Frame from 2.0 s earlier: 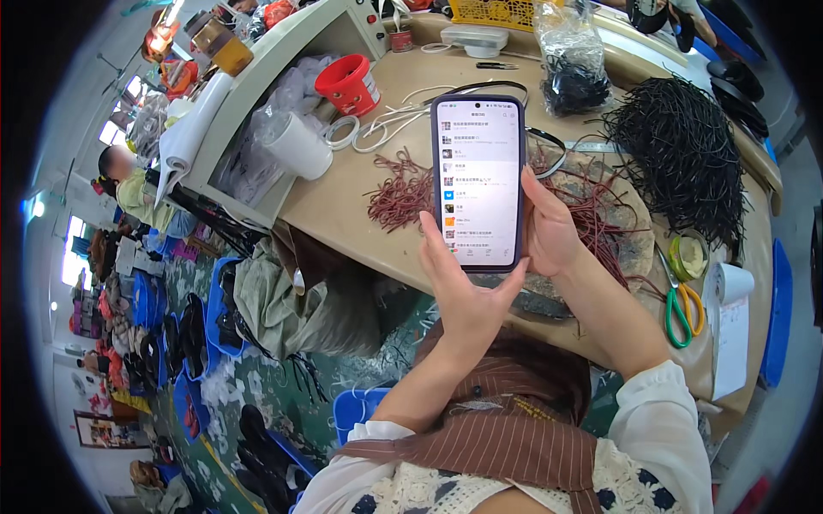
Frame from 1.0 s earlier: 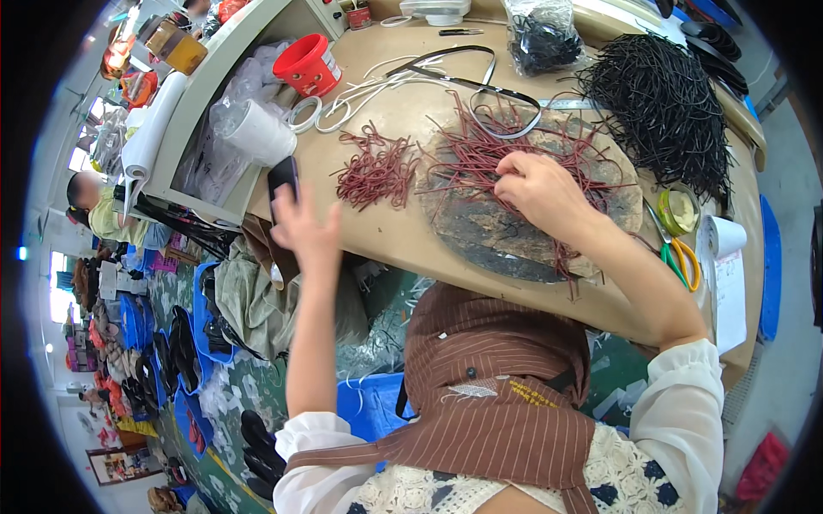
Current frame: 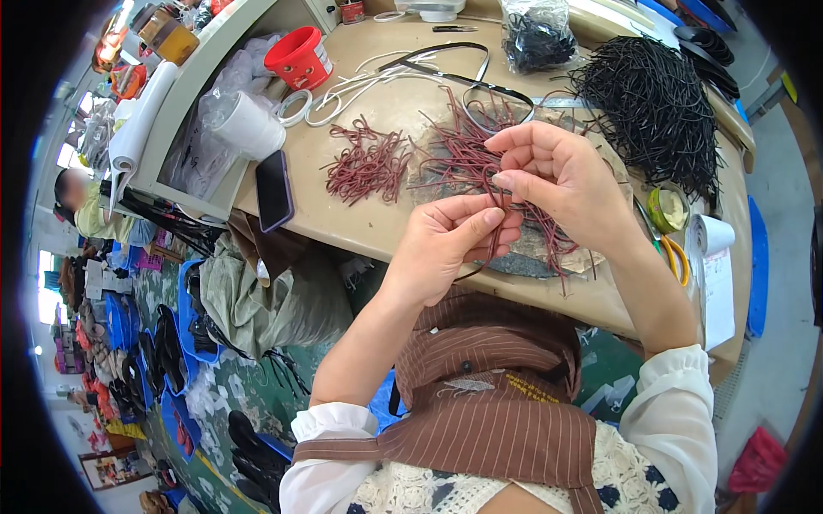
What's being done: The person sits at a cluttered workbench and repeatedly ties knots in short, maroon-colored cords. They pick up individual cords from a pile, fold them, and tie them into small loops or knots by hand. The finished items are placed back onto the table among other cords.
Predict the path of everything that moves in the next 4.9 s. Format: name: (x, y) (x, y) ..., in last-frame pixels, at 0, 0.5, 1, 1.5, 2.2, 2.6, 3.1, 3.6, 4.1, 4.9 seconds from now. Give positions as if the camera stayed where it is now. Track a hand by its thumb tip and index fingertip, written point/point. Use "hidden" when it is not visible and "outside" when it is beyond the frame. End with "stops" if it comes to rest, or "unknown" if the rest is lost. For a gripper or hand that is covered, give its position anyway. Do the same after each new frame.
short maroon cord: (498, 216) (468, 222) (504, 244) (540, 270) (509, 251) (480, 237) (493, 247) (496, 250) (504, 248) (511, 274)
left hand: (494, 208)/(508, 205) (441, 192)/(450, 185) (502, 246)/(515, 247) (527, 312)/(514, 229) (502, 261)/(505, 232) (472, 242)/(482, 233) (477, 246)/(492, 246) (475, 246)/(500, 246) (486, 240)/(500, 235) (468, 244)/(492, 262)
right hand: (508, 177)/(497, 152) (490, 259)/(477, 229) (532, 255)/(528, 245) (560, 238)/(558, 218) (525, 297)/(510, 282) (493, 268)/(489, 252) (498, 263)/(512, 262) (503, 271)/(526, 260) (508, 262)/(524, 242) (528, 263)/(527, 264)

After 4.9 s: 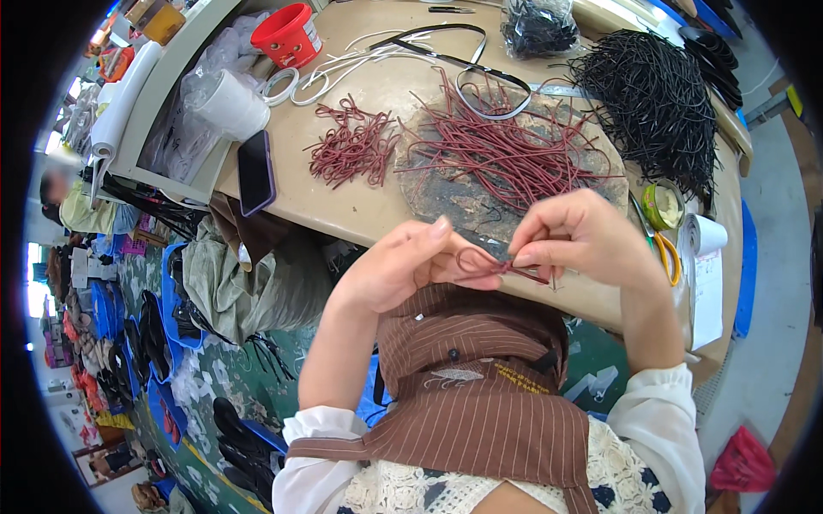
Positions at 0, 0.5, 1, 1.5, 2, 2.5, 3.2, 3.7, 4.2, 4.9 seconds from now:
short maroon cord: (503, 267) (517, 242) (526, 254) (523, 254) (521, 263) (413, 166) hidden hidden hidden hidden
short maroon cord: hidden hidden hidden hidden hidden hidden (487, 137) (485, 163) (476, 225) (478, 226)
left hand: (458, 234)/(483, 253) (512, 230)/(522, 235) (519, 241)/(521, 250) (511, 243)/(518, 251) (504, 255)/(513, 259) (399, 173)/(409, 160) (471, 148)/(478, 129) (477, 172)/(493, 169) (485, 201)/(499, 203) (476, 230)/(493, 239)
right hand: (521, 256)/(520, 256) (549, 222)/(526, 215) (560, 232)/(546, 230) (538, 241)/(526, 237) (543, 245)/(529, 244) (561, 185)/(557, 168) (504, 140)/(499, 128) (510, 161)/(493, 162) (497, 181)/(489, 165) (502, 226)/(499, 219)

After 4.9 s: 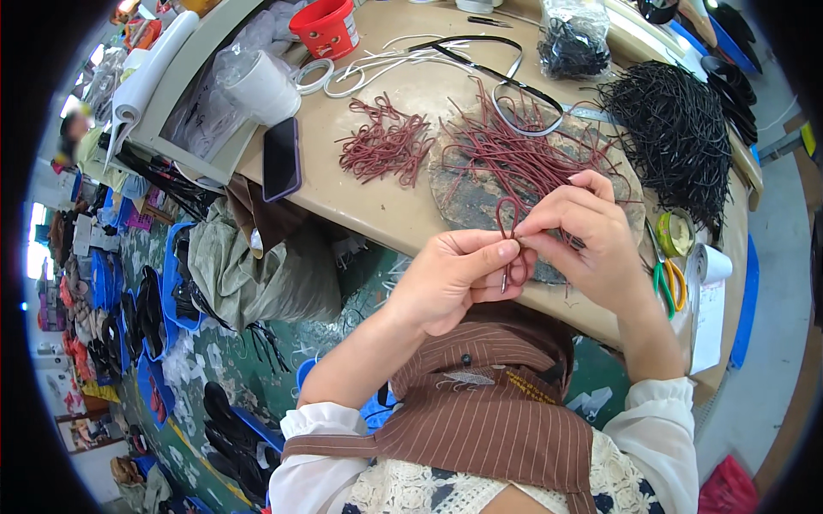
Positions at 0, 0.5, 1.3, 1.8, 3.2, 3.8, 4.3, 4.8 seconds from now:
short maroon cord: (512, 238) (549, 275) (491, 244) (505, 246) (497, 251) (503, 242) (522, 235) (515, 234)
left hand: (510, 242)/(524, 252) (523, 325)/(510, 204) (479, 236)/(487, 243) (496, 246)/(508, 253) (483, 246)/(493, 224) (474, 230)/(490, 221) (443, 218)/(486, 215) (503, 235)/(510, 230)
right hand: (535, 240)/(534, 234) (547, 231)/(558, 220) (495, 245)/(508, 249) (508, 249)/(520, 251) (506, 258)/(507, 245) (517, 254)/(513, 248) (530, 252)/(516, 235) (527, 245)/(526, 242)

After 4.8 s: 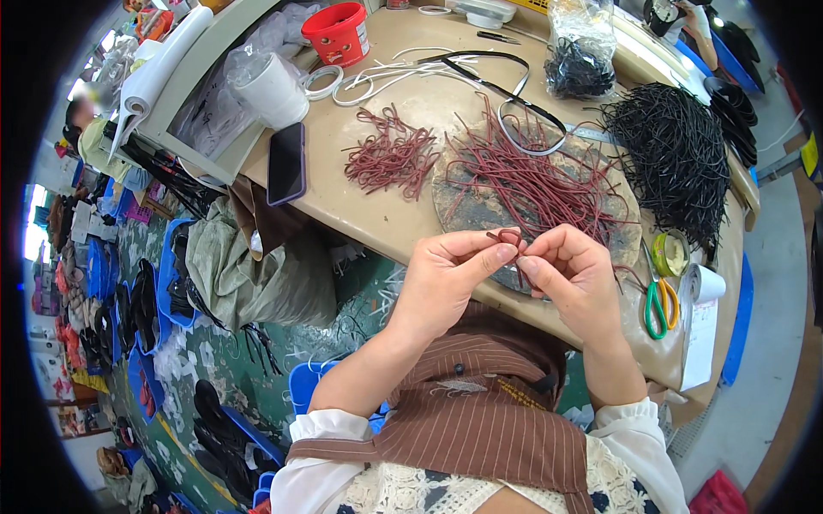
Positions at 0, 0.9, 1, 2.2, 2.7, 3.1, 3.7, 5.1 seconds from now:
short maroon cord: (517, 251) (526, 281) (525, 286) (538, 264) (530, 262) (536, 265) (528, 263) (472, 209)
left hand: (505, 251)/(512, 246) (492, 263)/(512, 273) (497, 263)/(514, 275) (533, 255)/(535, 259) (512, 257)/(514, 264) (496, 260)/(510, 260) (501, 268)/(503, 255) (432, 202)/(434, 207)
right hand: (528, 262)/(527, 258) (543, 256)/(536, 258) (542, 257)/(536, 260) (583, 247)/(565, 248) (530, 272)/(553, 228) (537, 271)/(554, 224) (563, 256)/(553, 251) (531, 245)/(536, 226)

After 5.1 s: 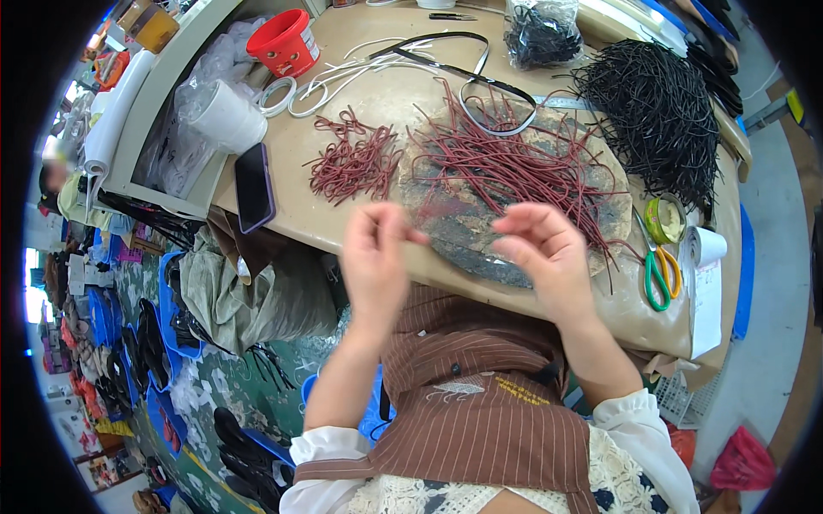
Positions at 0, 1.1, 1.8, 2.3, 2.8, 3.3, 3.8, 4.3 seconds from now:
short maroon cord: hidden (486, 239) (480, 258) (450, 239) (472, 236) (450, 306) (461, 277) (477, 257)
left hand: (395, 208)/(399, 212) (459, 204)/(478, 201) (480, 227)/(491, 224) (429, 213)/(442, 206) (402, 208)/(410, 195) (364, 270)/(382, 277) (413, 279)/(419, 269) (474, 238)/(491, 240)
right hand: (509, 238)/(512, 216) (491, 204)/(477, 172) (480, 198)/(474, 161) (501, 268)/(497, 260) (520, 260)/(500, 261) (527, 287)/(508, 281) (487, 283)/(470, 304) (491, 225)/(484, 216)

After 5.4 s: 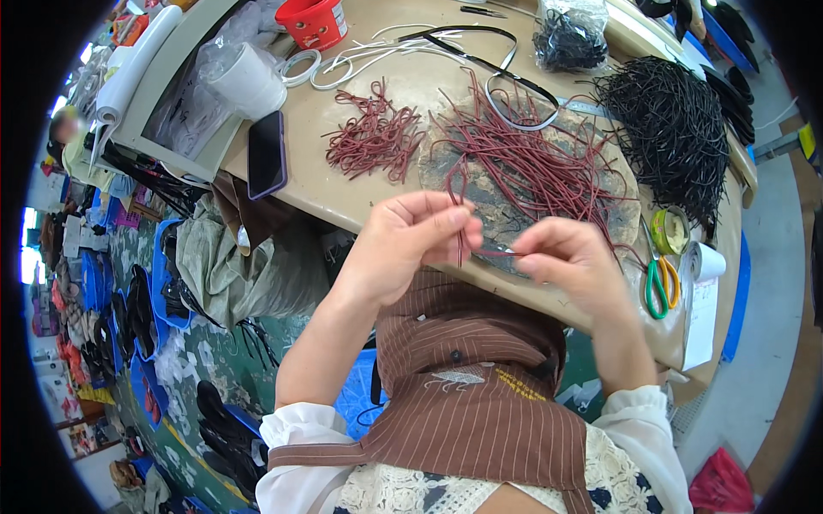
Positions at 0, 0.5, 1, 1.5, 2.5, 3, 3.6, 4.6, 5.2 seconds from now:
short maroon cord: (462, 229) (508, 232) (548, 261) (521, 254) (510, 251) (509, 242) (511, 249) (538, 259) (523, 260)
left hand: (461, 210)/(469, 209) (503, 234)/(515, 233) (515, 282)/(486, 196) (514, 268)/(515, 211) (492, 249)/(508, 253) (487, 222)/(504, 225) (474, 219)/(487, 222) (536, 251)/(543, 254) (523, 256)/(531, 258)
right hand: (518, 274)/(512, 249) (528, 234)/(529, 224) (585, 241)/(582, 228) (550, 288)/(544, 268) (513, 274)/(535, 258) (518, 258)/(533, 240) (534, 264)/(521, 257) (572, 247)/(560, 240) (557, 246)/(542, 241)

